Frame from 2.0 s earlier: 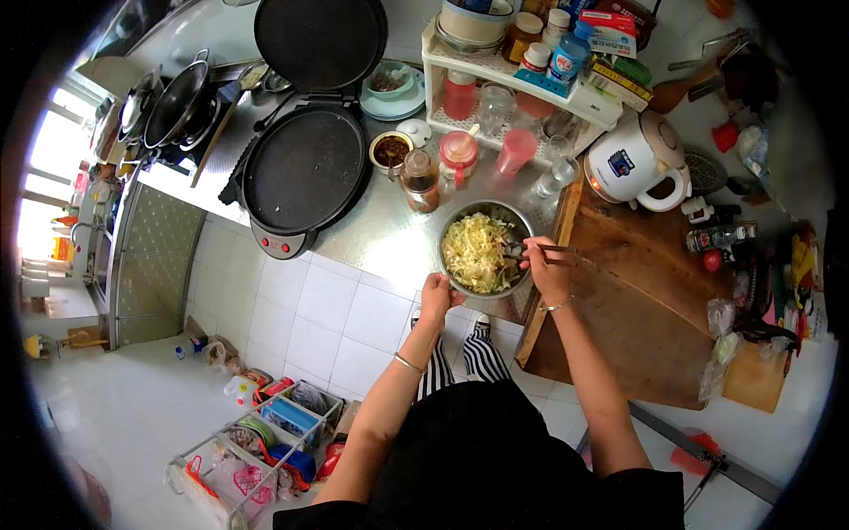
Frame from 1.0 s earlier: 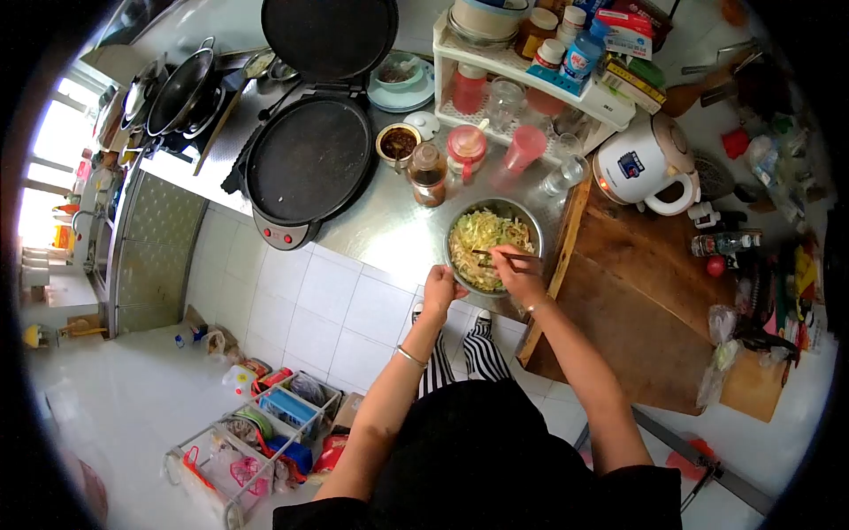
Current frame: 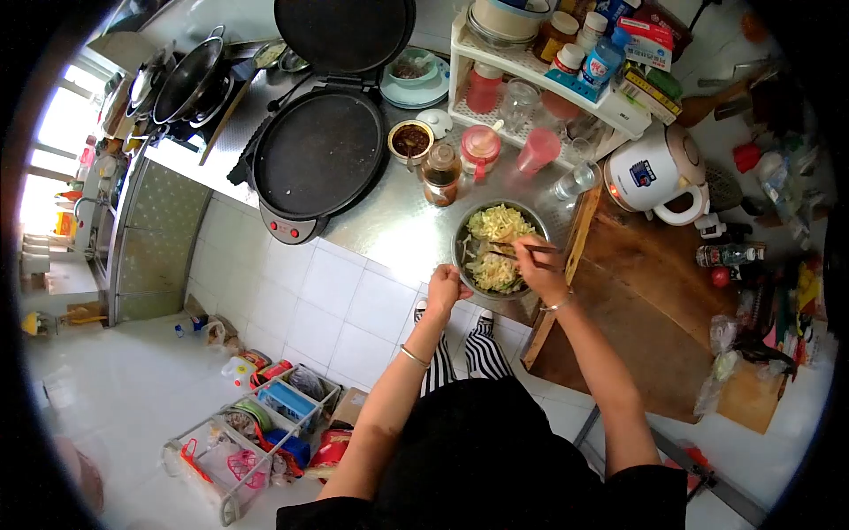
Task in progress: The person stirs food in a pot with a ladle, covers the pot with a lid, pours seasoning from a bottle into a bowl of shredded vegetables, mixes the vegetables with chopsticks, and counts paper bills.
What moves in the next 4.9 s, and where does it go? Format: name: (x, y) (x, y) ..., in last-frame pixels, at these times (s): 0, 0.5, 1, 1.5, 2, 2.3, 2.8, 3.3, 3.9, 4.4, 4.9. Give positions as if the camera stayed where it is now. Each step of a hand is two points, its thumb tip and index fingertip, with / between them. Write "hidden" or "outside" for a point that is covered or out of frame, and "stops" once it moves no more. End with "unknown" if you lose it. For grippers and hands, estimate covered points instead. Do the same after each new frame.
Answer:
pair of dark chopsticks: (523, 250) (522, 253) (536, 221) (535, 233) (541, 248) (548, 241) (550, 255) (556, 260) (543, 244) (525, 258) (533, 268)
left hand: (454, 266)/(459, 271) (455, 266)/(460, 272) (456, 267)/(461, 272) (456, 268)/(461, 274) (472, 286)/(474, 289) (454, 241)/(458, 245) (455, 269)/(459, 273) stops
right hand: (520, 246)/(517, 244) (517, 251)/(514, 248) (533, 213)/(528, 218) (527, 228)/(523, 230) (534, 241)/(529, 241) (537, 236)/(534, 236) (540, 249)/(536, 248) (553, 251)/(546, 251) (532, 239)/(528, 236) (517, 257)/(517, 259) (521, 268)/(520, 269)

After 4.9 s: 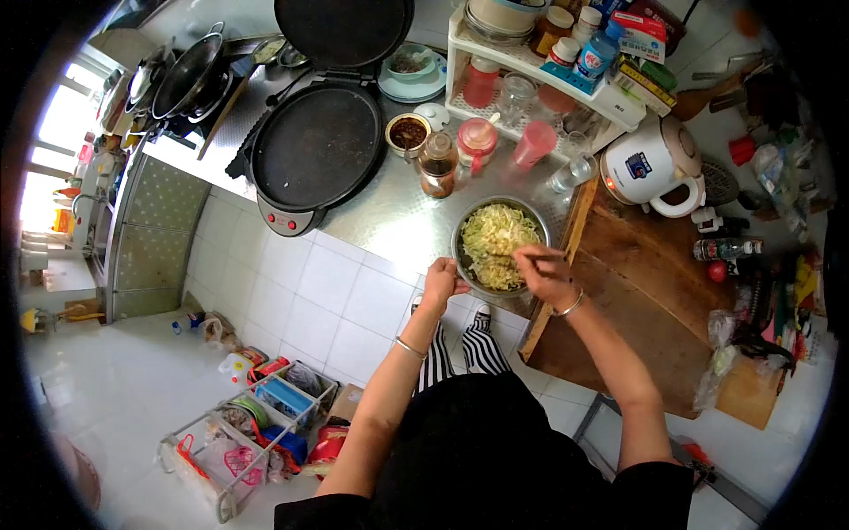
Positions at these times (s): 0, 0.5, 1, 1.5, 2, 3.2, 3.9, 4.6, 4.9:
pair of dark chopsticks: (529, 257) (508, 238) (532, 211) (533, 226) (523, 227) (555, 257) (563, 268) (568, 268) (565, 276)
right hand: (517, 257)/(517, 258) (496, 231)/(495, 236) (519, 206)/(515, 211) (525, 220)/(524, 225) (512, 223)/(512, 226) (546, 244)/(539, 246) (557, 256)/(550, 262) (566, 257)/(559, 262) (568, 264)/(561, 268)

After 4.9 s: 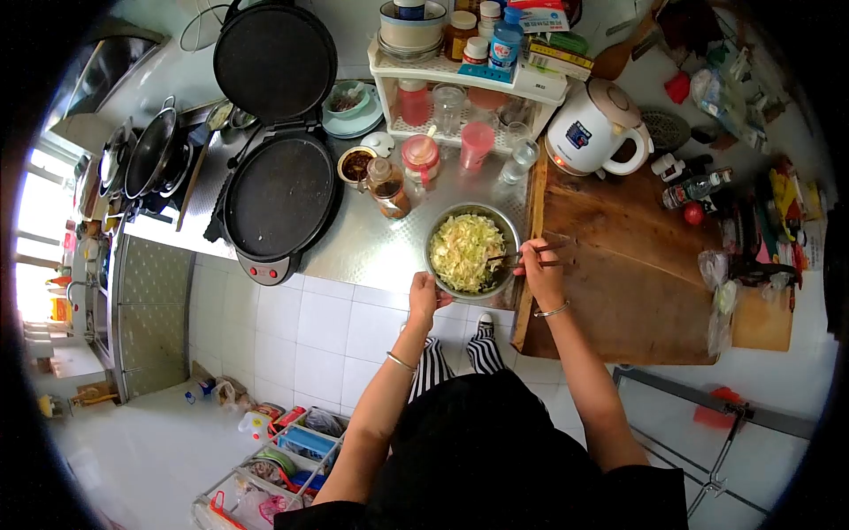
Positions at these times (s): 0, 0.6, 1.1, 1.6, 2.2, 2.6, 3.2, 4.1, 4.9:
pair of dark chopsticks: (528, 257) (525, 267) (525, 271) (520, 281) (534, 295) (553, 309) (557, 313) (543, 303) (539, 296)
left hand: (432, 275)/(436, 277) (431, 271)/(435, 275) (428, 268)/(431, 272) (410, 256)/(409, 251) (498, 267)/(492, 288) (526, 275)/(535, 268) (531, 287)/(539, 287) (514, 282)/(521, 285) (516, 278)/(522, 283)
right hand: (526, 245)/(522, 251) (519, 256)/(517, 258) (520, 261)/(517, 262) (518, 270)/(515, 269) (537, 287)/(530, 287) (553, 300)/(548, 299) (560, 305)/(556, 303) (541, 295)/(538, 296) (538, 290)/(534, 291)

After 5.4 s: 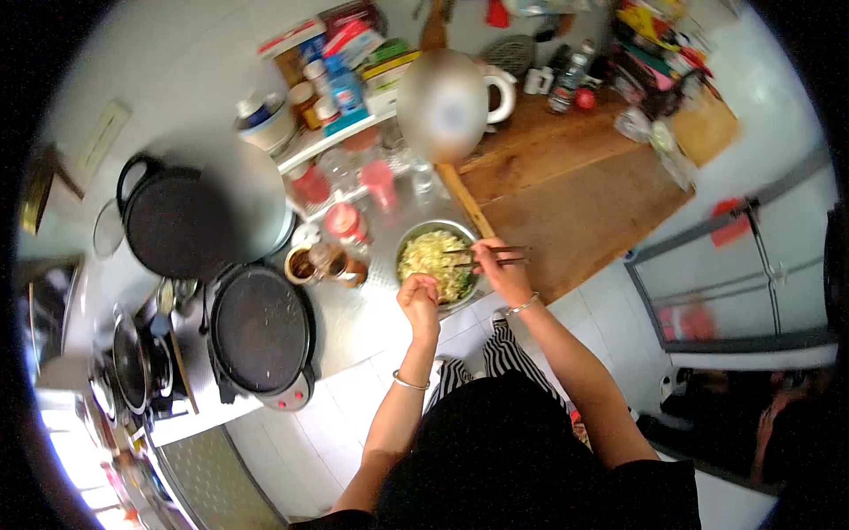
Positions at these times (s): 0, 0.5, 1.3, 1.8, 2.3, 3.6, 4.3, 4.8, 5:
pair of dark chopsticks: (487, 257) (471, 258) (468, 252) (459, 256) (454, 255) (459, 263) (484, 244) stops
left hand: (426, 285)/(433, 282) (412, 324)/(420, 320) (455, 282)/(448, 264) (419, 284)/(413, 278) (441, 296)/(438, 290) (451, 302)/(448, 294) (399, 304)/(399, 303) (405, 363)/(409, 369) (406, 391)/(410, 395)
right hand: (479, 249)/(475, 252) (465, 258)/(462, 257) (458, 251)/(456, 250) (467, 252)/(468, 249) (454, 232)/(458, 249) (477, 245)/(477, 245) (486, 232)/(482, 236) (505, 272)/(503, 274) (511, 301)/(516, 315)

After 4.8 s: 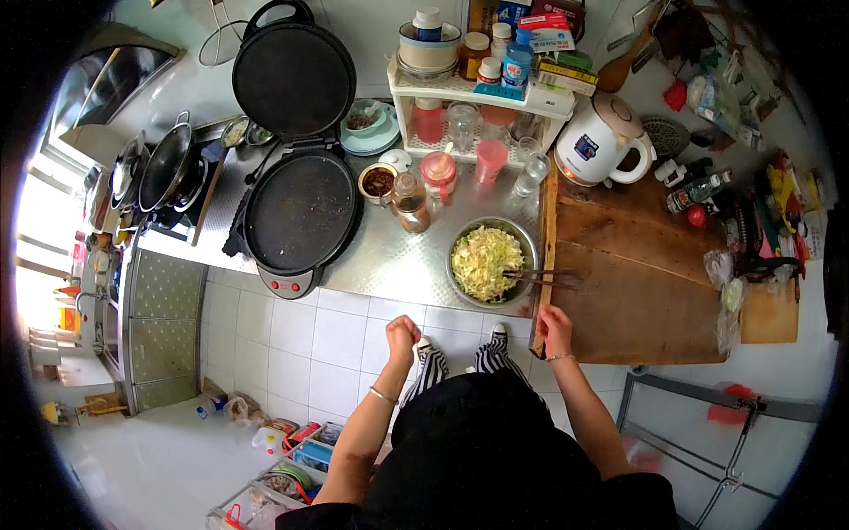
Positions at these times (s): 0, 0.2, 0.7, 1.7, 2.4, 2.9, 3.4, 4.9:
dark gray cloth: (233, 238) (233, 238) (233, 238) (233, 238) (233, 238) (226, 225) (215, 221) (222, 224)
left hand: (408, 324)/(408, 331) (390, 347)/(391, 354) (358, 383)/(365, 392) (304, 376)/(288, 364) (229, 277)/(221, 271) (213, 244)/(212, 251) (196, 248)/(191, 237) (497, 319)/(498, 330)
right hand: (544, 309)/(541, 309) (530, 336)/(525, 350) (509, 369)/(515, 381) (325, 331)/(308, 334) (234, 282)/(231, 287) (221, 240)/(220, 243) (218, 237)/(227, 237) (552, 345)/(551, 346)

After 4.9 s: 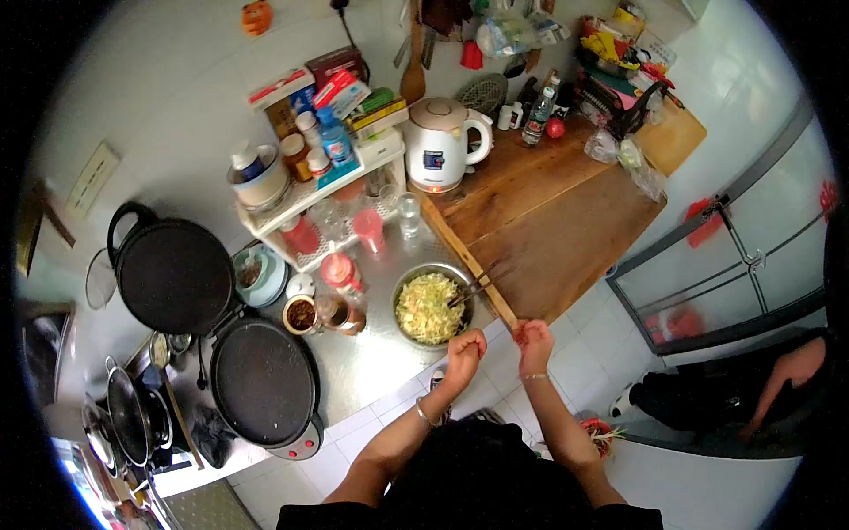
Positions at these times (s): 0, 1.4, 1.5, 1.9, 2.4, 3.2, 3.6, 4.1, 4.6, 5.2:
bunch of paper bills: hidden (502, 141) (516, 154) (524, 218) (508, 255) (513, 275) (513, 282) (511, 288) (506, 285) (500, 282)
left hand: (472, 346)/(480, 353) (527, 230)/(538, 230) (527, 230)/(531, 223) (520, 225)/(512, 224) (505, 263)/(486, 249) (510, 287)/(489, 267) (508, 293)/(493, 277) (509, 294)/(496, 280) (510, 288)/(500, 286) (489, 300)/(480, 295)
right hand: (528, 326)/(528, 327) (508, 140)/(508, 140) (523, 149)/(523, 151) (532, 212)/(541, 217) (516, 238)/(516, 243) (515, 259)/(514, 264) (516, 256)/(512, 266) (518, 275)/(515, 276) (514, 285)/(519, 280) (511, 261)/(505, 257)

